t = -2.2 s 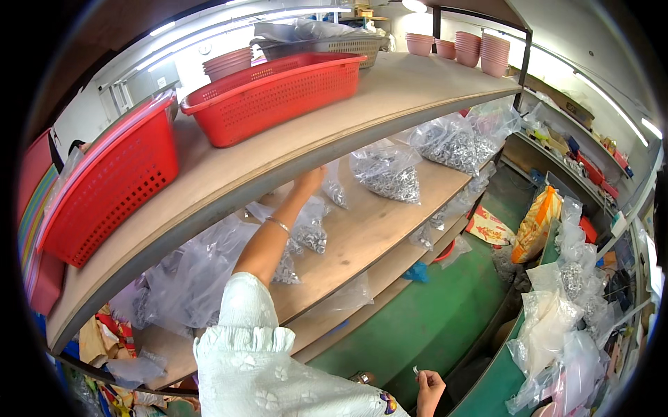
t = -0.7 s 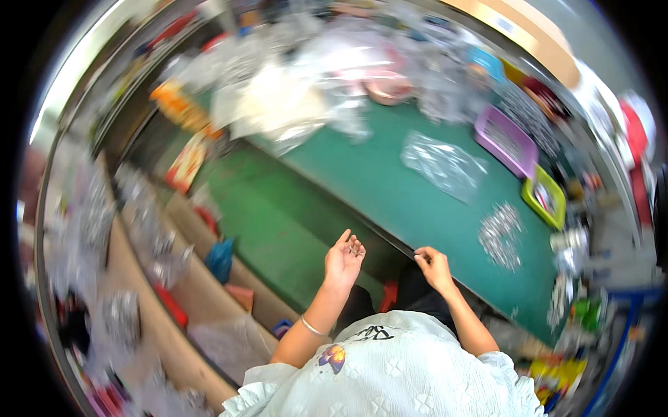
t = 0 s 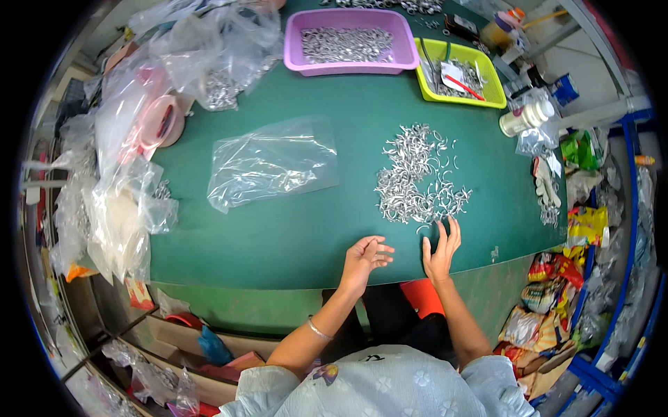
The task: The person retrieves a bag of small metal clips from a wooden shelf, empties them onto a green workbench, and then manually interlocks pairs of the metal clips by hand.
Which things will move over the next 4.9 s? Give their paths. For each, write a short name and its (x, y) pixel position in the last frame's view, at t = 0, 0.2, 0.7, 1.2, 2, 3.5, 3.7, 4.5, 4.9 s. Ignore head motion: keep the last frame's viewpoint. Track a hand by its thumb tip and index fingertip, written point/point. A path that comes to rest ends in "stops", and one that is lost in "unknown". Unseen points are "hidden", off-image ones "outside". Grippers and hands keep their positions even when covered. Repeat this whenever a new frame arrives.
curved silver metal clip: hidden hidden hidden hidden hidden (458, 265) (454, 253) (443, 240) hidden
left hand: (379, 242)/(383, 239) (394, 239)/(397, 235) (401, 238)/(402, 229) (343, 325)/(343, 322) (349, 313)/(350, 308) (446, 264)/(448, 259) (447, 257)/(448, 250) (433, 236)/(440, 238) (426, 250)/(434, 246)
right hand: (427, 239)/(440, 222) (426, 238)/(438, 221) (426, 244)/(437, 229) (425, 210)/(430, 193) (431, 214)/(429, 207) (454, 270)/(455, 262) (455, 256)/(455, 249) (463, 231)/(467, 212) (442, 220)/(444, 215)

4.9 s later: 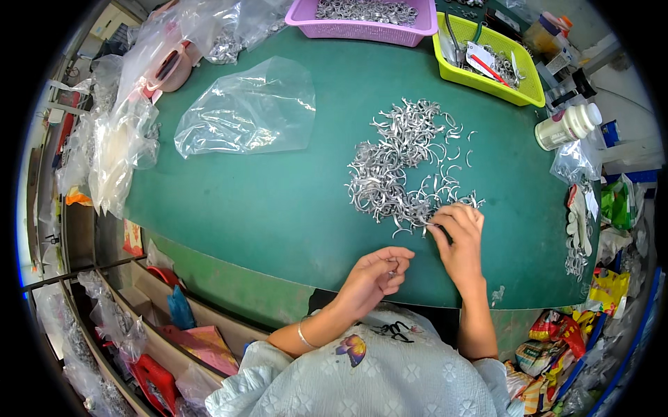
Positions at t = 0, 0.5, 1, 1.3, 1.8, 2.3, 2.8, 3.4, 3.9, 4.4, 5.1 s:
curved silver metal clip: hidden (420, 258) (396, 272) hidden hidden hidden hidden hidden hidden hidden hidden
curved silver metal clip: hidden hidden hidden hidden (448, 221) (424, 256) (424, 262) (428, 271) (432, 274) (407, 261) (416, 268)
left hand: (398, 263)/(411, 260) (410, 261)/(416, 251) (401, 259)/(416, 250) (403, 266)/(416, 256) (389, 246)/(408, 254) (412, 264)/(412, 255) (411, 265)/(413, 253) (414, 276)/(418, 266) (417, 280)/(421, 269) (400, 256)/(405, 249) (407, 260)/(413, 253)
right hand: (433, 228)/(437, 222) (429, 262)/(431, 253) (432, 263)/(437, 250) (435, 224)/(437, 219) (446, 227)/(450, 220) (427, 258)/(428, 248) (426, 266)/(429, 259) (427, 273)/(435, 268) (427, 274)/(434, 269) (446, 246)/(449, 237) (449, 247)/(451, 240)

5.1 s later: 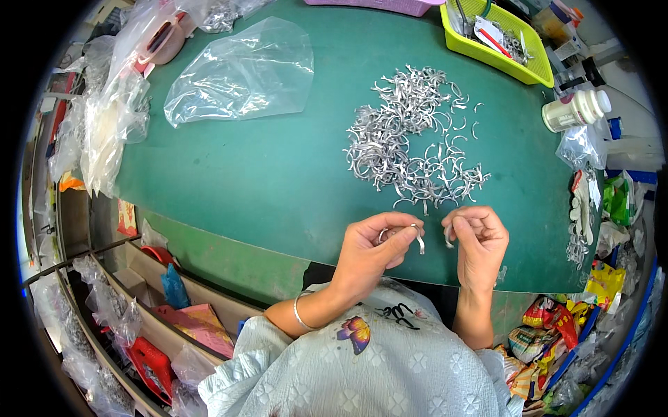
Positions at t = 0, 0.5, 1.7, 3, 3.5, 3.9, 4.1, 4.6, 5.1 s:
curved silver metal clip: (420, 241) (428, 260) (424, 272) hidden hidden hidden hidden hidden hidden
curved silver metal clip: (448, 236) (443, 263) (439, 268) (462, 221) (442, 220) (452, 248) (453, 252) (451, 266) (434, 253)
left hand: (410, 231)/(417, 225) (419, 248)/(426, 241) (419, 260)/(427, 253) (431, 64)/(445, 60) (411, 204)/(428, 176) (435, 256)/(440, 249) (435, 262)/(439, 257) (433, 275)/(439, 261) (426, 261)/(431, 247)
right hand: (455, 219)/(457, 212) (448, 251)/(438, 240) (438, 262)/(450, 251) (470, 212)/(476, 205) (451, 230)/(461, 218) (449, 255)/(459, 234) (450, 260)/(459, 237) (448, 270)/(458, 249) (446, 254)/(449, 242)

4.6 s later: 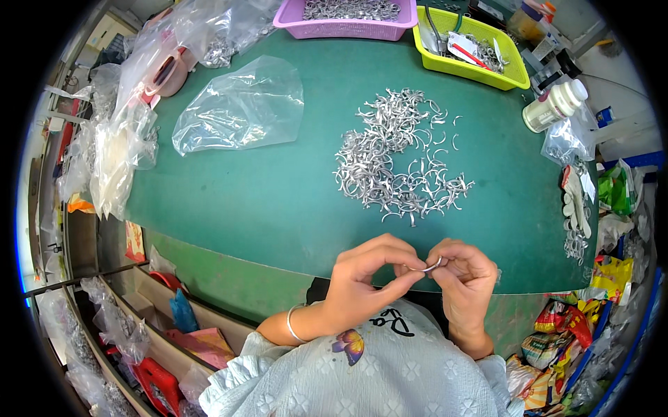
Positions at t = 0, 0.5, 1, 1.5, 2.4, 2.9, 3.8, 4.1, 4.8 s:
curved silver metal clip: (432, 266) (417, 257) (414, 242) hidden hidden hidden hidden hidden hidden
curved silver metal clip: hidden hidden hidden hidden (426, 241) (430, 256) (431, 269) (415, 259) (404, 254)
left hand: (415, 275)/(419, 262) (411, 265)/(412, 250) (408, 250)/(409, 241) (393, 66)/(384, 44) (409, 240)/(415, 229) (416, 260)/(423, 247) (418, 267)/(432, 262) (400, 252)/(411, 254) (401, 246)/(405, 244)
right hand: (431, 271)/(437, 250) (430, 257)/(431, 245) (430, 241)/(425, 230) (425, 222)/(431, 205) (433, 245)/(436, 235) (435, 263)/(442, 253) (434, 280)/(444, 270) (460, 221)/(461, 213) (442, 190)/(443, 186)

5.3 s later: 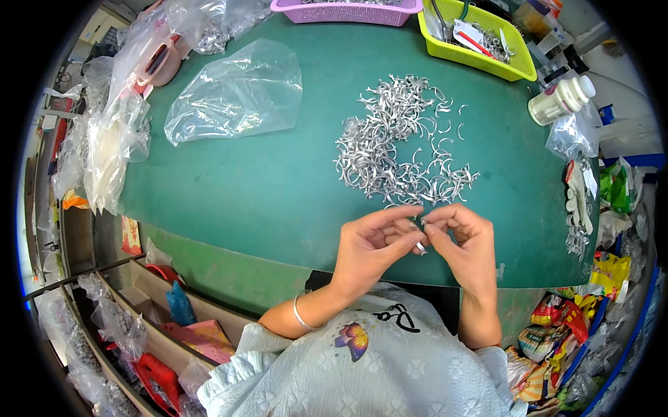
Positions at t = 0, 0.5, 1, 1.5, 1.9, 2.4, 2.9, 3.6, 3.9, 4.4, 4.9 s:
curved silver metal clip: (420, 247) (411, 252) (414, 264) (418, 264) (413, 268) (412, 270) (410, 276) (423, 250) (424, 256) (432, 251) (435, 258)
curved silver metal clip: (423, 222) (427, 246) (430, 254) (432, 255) (434, 253) (430, 257) (431, 263) (430, 266) (422, 271) (426, 270) (431, 271)
left hand: (417, 236)/(420, 212) (406, 240)/(418, 229) (408, 251)/(423, 238) (410, 254)/(420, 241) (410, 254)/(418, 243) (406, 259)/(415, 247) (399, 264)/(410, 259) (398, 262)/(406, 241) (403, 261)/(409, 243) (417, 279)/(420, 252) (407, 274)/(415, 262)
right hand: (428, 228)/(426, 222) (427, 260)/(432, 244) (431, 263)/(441, 249) (430, 265)/(441, 252) (437, 260)/(442, 246) (436, 263)/(439, 251) (435, 265)/(438, 253) (429, 267)/(435, 258) (422, 273)/(430, 262) (426, 272)/(438, 259) (429, 275)/(441, 263)

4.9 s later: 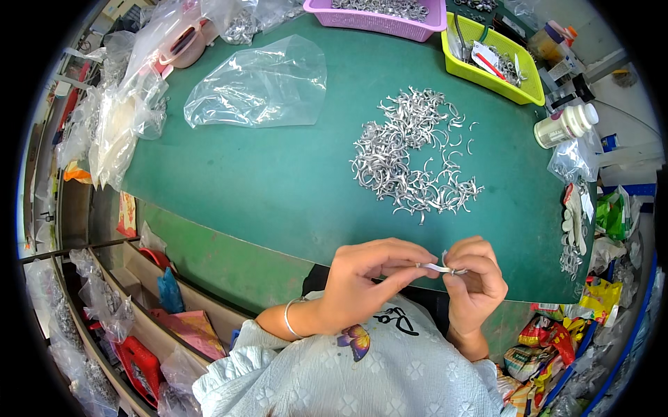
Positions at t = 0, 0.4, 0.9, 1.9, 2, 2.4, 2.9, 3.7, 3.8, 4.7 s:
curved silver metal clip: (444, 256) (443, 259) (442, 262) (439, 277) (439, 277) (436, 284) (435, 281) (434, 279) (433, 279) (433, 290)
curved silver metal clip: (439, 268) (443, 268) (442, 257) (433, 252) (433, 252) (435, 257) (441, 252) (444, 259) (443, 262) (440, 282)
left hand: (417, 269)/(425, 258) (415, 259)/(430, 261) (416, 251)/(432, 255) (406, 247)/(423, 252) (406, 248)/(423, 251) (406, 251)/(423, 254) (422, 275)/(431, 230) (416, 279)/(422, 253) (414, 277)/(421, 254) (413, 282)/(429, 264)
right hand: (436, 272)/(449, 261) (441, 272)/(445, 260) (453, 260)/(447, 255) (451, 254)/(442, 260) (450, 254)/(441, 259) (453, 261)/(445, 265) (455, 269)/(455, 265) (452, 278)/(454, 275) (452, 281)/(453, 276) (452, 295)/(450, 291)

